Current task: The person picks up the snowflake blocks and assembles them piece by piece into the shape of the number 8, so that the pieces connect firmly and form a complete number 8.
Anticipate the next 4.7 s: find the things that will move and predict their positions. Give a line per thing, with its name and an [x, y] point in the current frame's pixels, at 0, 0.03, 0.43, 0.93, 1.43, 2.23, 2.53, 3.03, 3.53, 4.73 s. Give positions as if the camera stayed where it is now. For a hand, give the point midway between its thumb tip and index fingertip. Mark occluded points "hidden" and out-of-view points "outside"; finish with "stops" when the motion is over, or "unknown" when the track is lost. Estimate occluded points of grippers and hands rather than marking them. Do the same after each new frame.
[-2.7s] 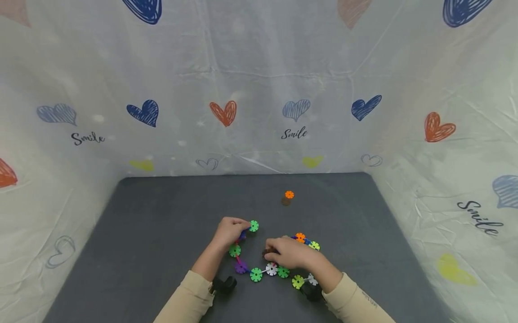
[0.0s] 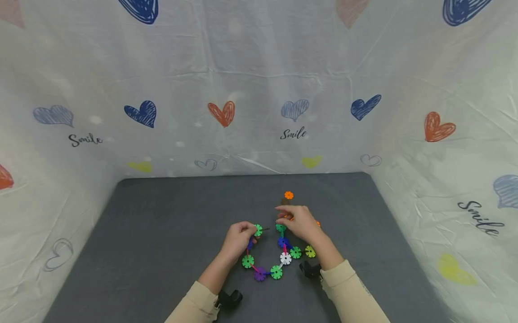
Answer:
brown snowflake block: [285, 202] [285, 202] [285, 202] [280, 210] [273, 233] [270, 230] [268, 233] [264, 241] [259, 233] [260, 231]
orange snowflake block: [289, 195] [289, 195] [289, 195] [289, 195] [289, 195] [289, 195] [289, 195] [289, 198] [270, 230] [269, 229]
left hand: [256, 229] [256, 228] [260, 231] [260, 231] [258, 230] [259, 230] [263, 227] [263, 237] [258, 230] [258, 229]
right hand: [273, 216] [275, 213] [282, 203] [277, 212] [270, 227] [284, 200] [289, 192] [286, 200] [270, 230] [268, 231]

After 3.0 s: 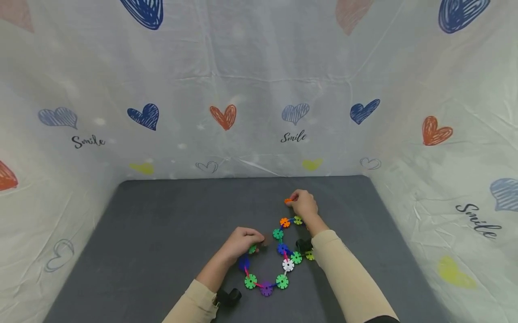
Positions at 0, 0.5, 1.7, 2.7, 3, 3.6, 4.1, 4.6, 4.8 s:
brown snowflake block: [264, 242] [259, 234] [261, 232] [258, 228] [259, 229] [262, 233] [259, 239] hidden hidden
orange snowflake block: [289, 200] [270, 231] [269, 231] [275, 231] [271, 230] [269, 231] [267, 238] stops
left hand: [263, 239] [258, 232] [258, 231] [257, 227] [259, 228] [261, 230] [258, 233] [267, 242] [267, 240]
right hand: [286, 202] [270, 232] [268, 233] [271, 233] [271, 233] [269, 233] [277, 248] [274, 244] [274, 244]

